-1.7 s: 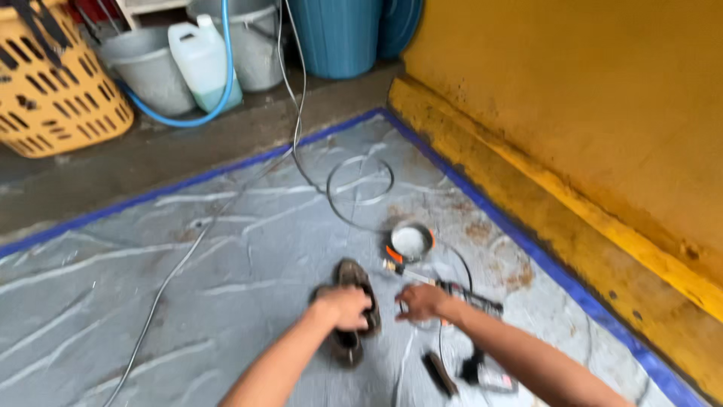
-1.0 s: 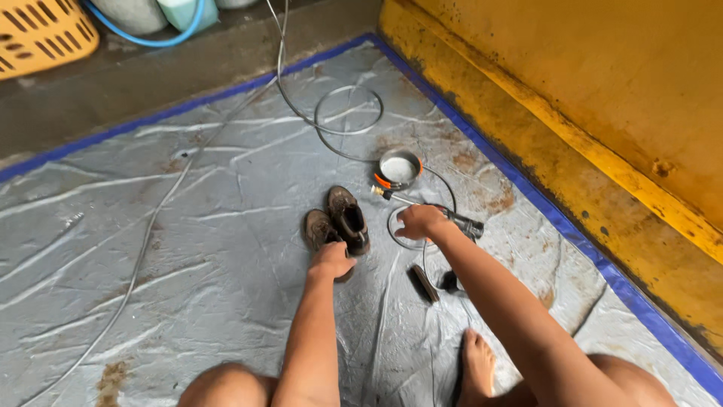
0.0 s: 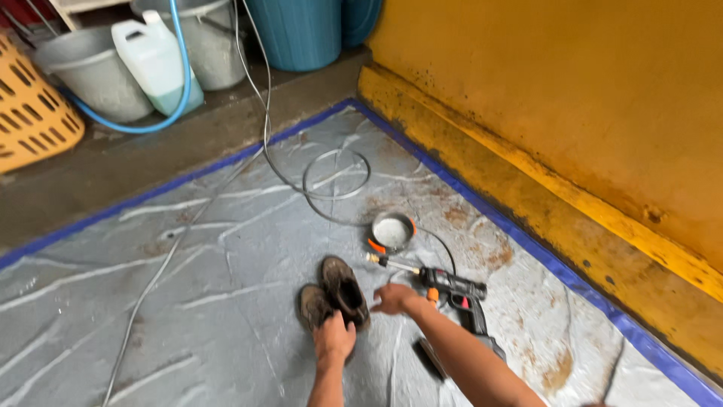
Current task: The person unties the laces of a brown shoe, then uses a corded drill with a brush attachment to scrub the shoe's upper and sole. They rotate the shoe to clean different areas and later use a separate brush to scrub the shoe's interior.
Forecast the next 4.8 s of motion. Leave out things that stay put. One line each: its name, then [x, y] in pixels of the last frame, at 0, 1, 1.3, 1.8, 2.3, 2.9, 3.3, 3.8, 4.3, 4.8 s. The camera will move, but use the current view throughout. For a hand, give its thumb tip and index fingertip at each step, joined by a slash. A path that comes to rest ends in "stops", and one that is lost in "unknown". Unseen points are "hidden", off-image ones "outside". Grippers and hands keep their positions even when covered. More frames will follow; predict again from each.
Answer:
brown lace-up shoe: [343, 291] [343, 291] [343, 291] [346, 295] [368, 323] [376, 339] [376, 340] [376, 343] [376, 345] [378, 349]
brown lace-up shoe: [320, 313] [323, 329] [321, 321] [320, 316] [293, 314] [295, 325] stops
left hand: [351, 323]/[342, 323] [372, 359]/[360, 341] [356, 349]/[348, 332] [348, 352]/[347, 326] [310, 352]/[309, 328] [366, 346]/[363, 337] [360, 354]/[356, 339] [359, 337]/[354, 338] [370, 339]/[368, 338] [356, 342]/[359, 342]
right hand: [370, 310]/[375, 298] [390, 365]/[391, 345] [372, 349]/[372, 315] [363, 323]/[366, 314] [376, 366]/[380, 358] [399, 348]/[400, 332] [404, 350]/[405, 346] [394, 329]/[395, 326] [385, 331]/[386, 333] [382, 348]/[386, 332]

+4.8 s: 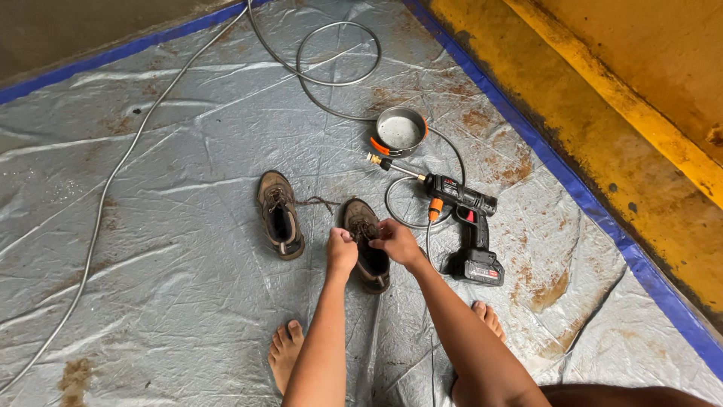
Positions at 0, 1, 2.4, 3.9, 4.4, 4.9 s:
brown lace-up shoe: [366, 244] [368, 259] [366, 261] [361, 257] [359, 258] [365, 249]
left hand: [344, 236]/[347, 236] [351, 253]/[352, 252] [355, 258]/[348, 247] [354, 247]/[352, 244] [366, 255]/[345, 242] [348, 250]/[347, 254]
right hand: [370, 243]/[376, 228] [384, 249]/[379, 250] [373, 248]/[381, 242] [367, 240]/[369, 238] [370, 264]/[366, 261] [386, 254]/[381, 256]

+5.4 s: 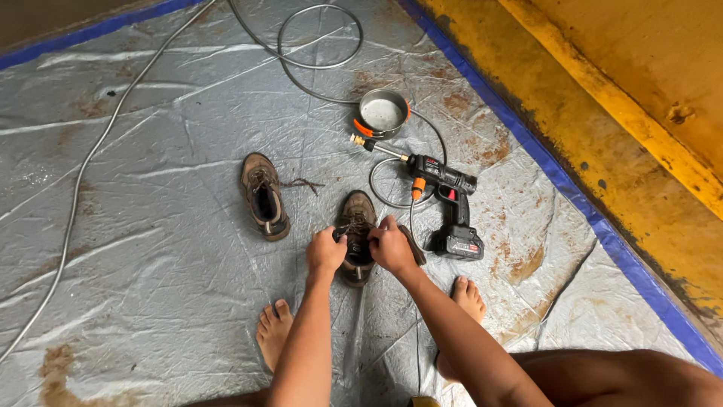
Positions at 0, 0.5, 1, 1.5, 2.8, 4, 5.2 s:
brown lace-up shoe: [357, 236] [357, 237] [358, 236] [362, 224] [349, 208] [348, 210] [368, 207]
left hand: [344, 236]/[337, 234] [343, 238]/[339, 217] [352, 247]/[351, 226] [351, 206]/[351, 210] [339, 214]/[326, 192] [335, 221]/[326, 198] [377, 203]/[370, 202]
right hand: [372, 243]/[369, 241] [364, 256]/[370, 245] [364, 234]/[368, 227] [367, 202]/[370, 201] [386, 214]/[389, 199] [374, 247]/[370, 249] [438, 216]/[452, 211]

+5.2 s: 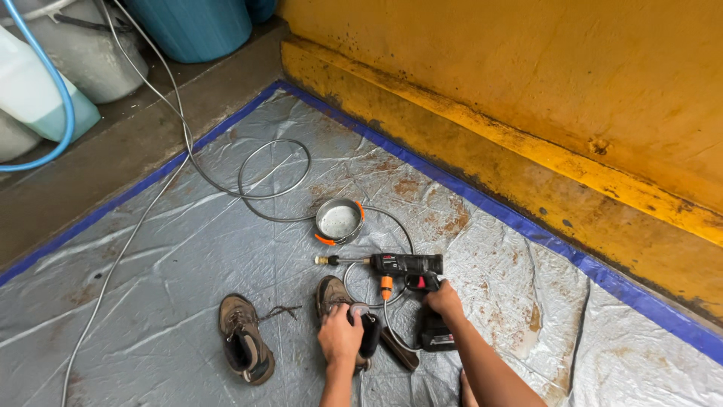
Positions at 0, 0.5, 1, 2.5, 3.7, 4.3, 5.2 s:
brown lace-up shoe: [349, 318] [325, 325] [331, 314] [323, 319] [309, 295] [315, 292] [327, 309]
black drill-like pressure washer gun: [418, 274] [360, 287] [336, 315] [369, 376] [381, 348] [394, 338] [363, 375]
left hand: [356, 312]/[350, 312] [311, 310]/[310, 311] [317, 283]/[318, 283] [304, 310]/[309, 293] [311, 313]/[300, 303] [332, 310]/[322, 297] [321, 326]/[310, 311]
right hand: [425, 302]/[438, 290] [352, 303]/[356, 297] [359, 331]/[365, 304] [418, 357]/[405, 348] [414, 348]/[407, 325] [428, 341]/[427, 318] [400, 357]/[384, 349]

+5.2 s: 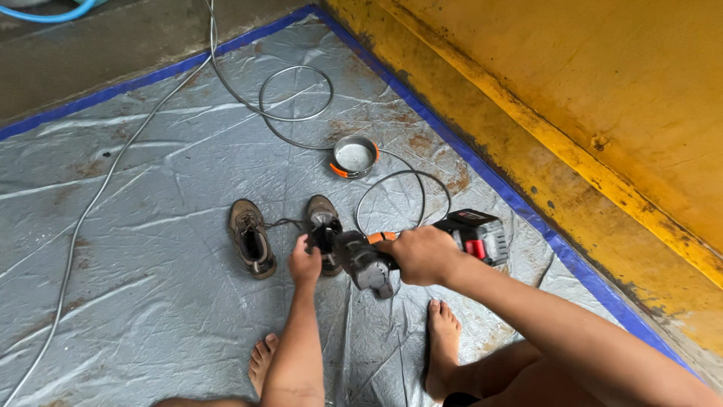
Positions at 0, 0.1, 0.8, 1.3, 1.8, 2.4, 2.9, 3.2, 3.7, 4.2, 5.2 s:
brown lace-up shoe: [323, 233] [324, 229] [328, 228] [331, 230] [329, 227] [318, 220] [320, 222] [320, 219] [337, 240] [335, 239] [321, 212]
black drill-like pressure washer gun: [382, 262] [372, 269] [363, 287] [364, 289] [364, 287] [386, 243] [404, 244] [405, 246] [394, 253] [387, 245] [386, 236]
left hand: [315, 246]/[307, 232] [316, 243]/[307, 230] [319, 238]/[313, 228] [325, 241]/[315, 226] [331, 238]/[311, 230] [323, 241]/[321, 233] [325, 240]/[324, 233] [317, 235]/[318, 228] [310, 243]/[303, 239] [305, 242]/[303, 238] [309, 244]/[300, 225]
right hand: [403, 265]/[388, 258] [395, 274]/[389, 275] [382, 290]/[374, 286] [384, 295]/[377, 287] [385, 297]/[380, 289] [395, 264]/[397, 249] [411, 268]/[417, 254] [416, 270]/[420, 259] [404, 272]/[406, 258] [398, 266]/[402, 253] [396, 261]/[404, 249]

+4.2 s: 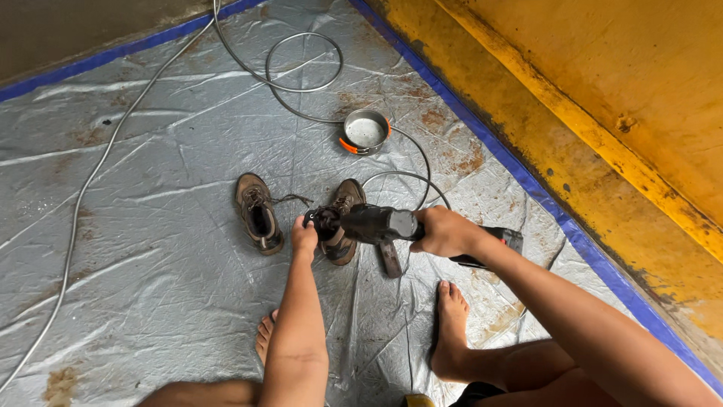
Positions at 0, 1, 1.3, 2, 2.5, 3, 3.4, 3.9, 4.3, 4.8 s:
brown lace-up shoe: [340, 218] [327, 189] [336, 201] [322, 201] [320, 206] [316, 185] [314, 185] [314, 185] [312, 201] [326, 225]
black drill-like pressure washer gun: [398, 226] [397, 217] [395, 239] [365, 272] [355, 275] [382, 257] [383, 254] [384, 251] [392, 267] [391, 252]
left hand: [309, 219]/[308, 215] [315, 223]/[305, 203] [321, 230]/[307, 207] [329, 213]/[288, 204] [332, 213]/[309, 201] [324, 212]/[301, 177] [323, 210]/[298, 176] [321, 203]/[297, 177] [309, 187]/[295, 204] [310, 206]/[308, 229]
right hand: [409, 249]/[412, 236] [407, 243]/[415, 231] [408, 261]/[407, 242] [392, 291]/[374, 270] [387, 295]/[369, 274] [380, 281]/[381, 269] [383, 278]/[383, 265] [383, 276]/[386, 265] [406, 286]/[407, 279] [419, 263]/[400, 244]

